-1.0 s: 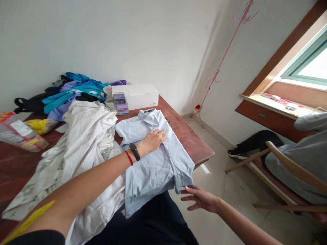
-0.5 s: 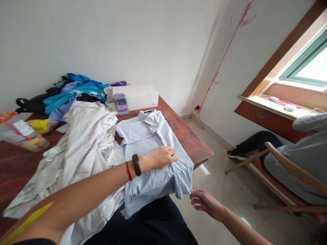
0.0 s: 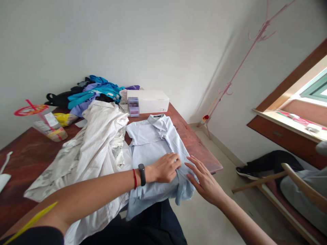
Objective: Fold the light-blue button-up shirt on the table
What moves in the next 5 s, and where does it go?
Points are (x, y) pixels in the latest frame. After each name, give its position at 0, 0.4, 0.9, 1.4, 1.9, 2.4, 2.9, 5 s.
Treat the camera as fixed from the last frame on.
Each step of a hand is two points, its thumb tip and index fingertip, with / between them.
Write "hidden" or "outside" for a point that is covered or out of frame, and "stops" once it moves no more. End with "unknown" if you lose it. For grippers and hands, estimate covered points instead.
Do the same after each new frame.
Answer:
left hand: (176, 171)/(179, 169) (178, 168)/(175, 154) (178, 169)/(176, 156) (177, 171)/(176, 156) (176, 194)/(187, 188) (175, 195)/(174, 192) (182, 186)/(180, 186) unknown
right hand: (189, 175)/(185, 166) (176, 152)/(173, 143) (163, 130)/(168, 124) (161, 125)/(165, 119) (157, 132)/(159, 126) stops

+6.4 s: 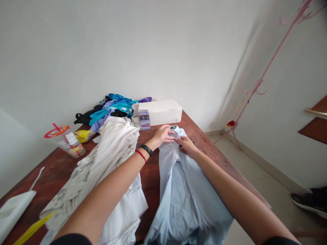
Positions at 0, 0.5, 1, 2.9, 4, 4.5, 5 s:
light-blue button-up shirt: (183, 182) (186, 186) (190, 187) (192, 184) (187, 171) (188, 174) (188, 175)
left hand: (172, 127)/(173, 128) (160, 212)/(168, 216) (181, 229)/(182, 228) (184, 143)/(186, 143) (164, 133)/(160, 133) (164, 133)/(164, 133) (161, 131)/(161, 131)
right hand: (174, 138)/(173, 139) (175, 141)/(174, 140) (174, 141)/(173, 140) (175, 141)/(176, 134) (173, 144)/(176, 136) stops

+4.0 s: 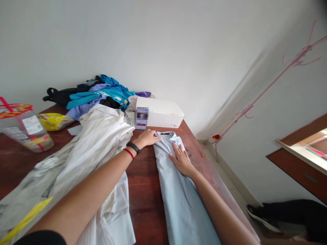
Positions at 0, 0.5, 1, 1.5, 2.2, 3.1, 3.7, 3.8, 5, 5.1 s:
light-blue button-up shirt: (180, 187) (180, 190) (179, 190) (180, 192) (181, 193) (184, 200) stops
left hand: (162, 138)/(156, 137) (160, 138)/(160, 137) (158, 135)/(157, 134) (163, 139)/(162, 137) (181, 160)/(185, 148) (193, 192)/(187, 187) (193, 211)/(194, 209) (193, 206)/(192, 207) outside/(209, 244) outside
right hand: (170, 154)/(173, 143) (170, 153)/(174, 142) (169, 153)/(172, 143) (170, 152)/(174, 142) (178, 151)/(177, 142) stops

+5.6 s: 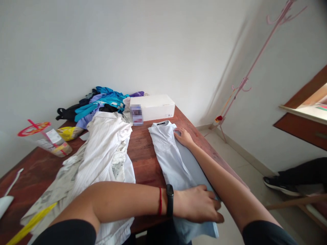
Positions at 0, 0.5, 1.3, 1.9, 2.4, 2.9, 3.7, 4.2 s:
light-blue button-up shirt: (181, 174) (181, 172) (181, 175) (164, 186) (163, 183) (163, 185) (162, 162) (162, 162)
left hand: (214, 216)/(216, 220) outside (167, 163)/(162, 154) (150, 169)/(153, 160) (170, 189)/(174, 165) (170, 189)/(172, 164) (146, 162)/(158, 144) (146, 183)/(162, 159)
right hand: (174, 133)/(174, 131) (175, 132)/(175, 132) (190, 163)/(185, 150) (186, 185)/(180, 173) (179, 162)/(179, 153) outside/(174, 222) (183, 152)/(177, 146) (178, 158)/(183, 146)

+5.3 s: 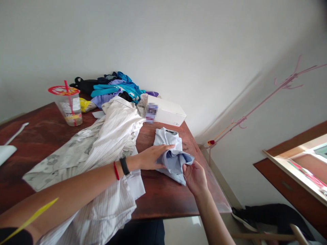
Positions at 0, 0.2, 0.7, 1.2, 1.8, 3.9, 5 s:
light-blue button-up shirt: (171, 157) (170, 156) (171, 156) (172, 156) (172, 156) (179, 203) (166, 186)
left hand: (168, 169)/(176, 147) (167, 161)/(177, 151) (170, 159)/(175, 156) (172, 161)/(177, 162) (172, 159)/(165, 165) outside (149, 191)/(163, 186)
right hand: (187, 161)/(185, 152) (186, 161)/(185, 152) (182, 175)/(195, 151) (189, 166)/(195, 153) (185, 167)/(184, 173) outside/(210, 232) (179, 195)/(176, 191)

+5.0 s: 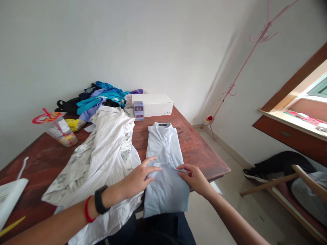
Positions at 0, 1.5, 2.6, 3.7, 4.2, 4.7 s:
light-blue button-up shirt: (166, 169) (168, 160) (163, 157) stops
left hand: (152, 177)/(162, 170) (152, 168)/(144, 180) (148, 142)/(145, 136) (156, 137)/(153, 132) (154, 136)/(156, 127) (167, 150)/(166, 139)
right hand: (178, 172)/(176, 171) (187, 168)/(186, 175) (171, 142)/(177, 150) (179, 138)/(179, 143) (178, 140)/(177, 138) (178, 141)/(176, 140)

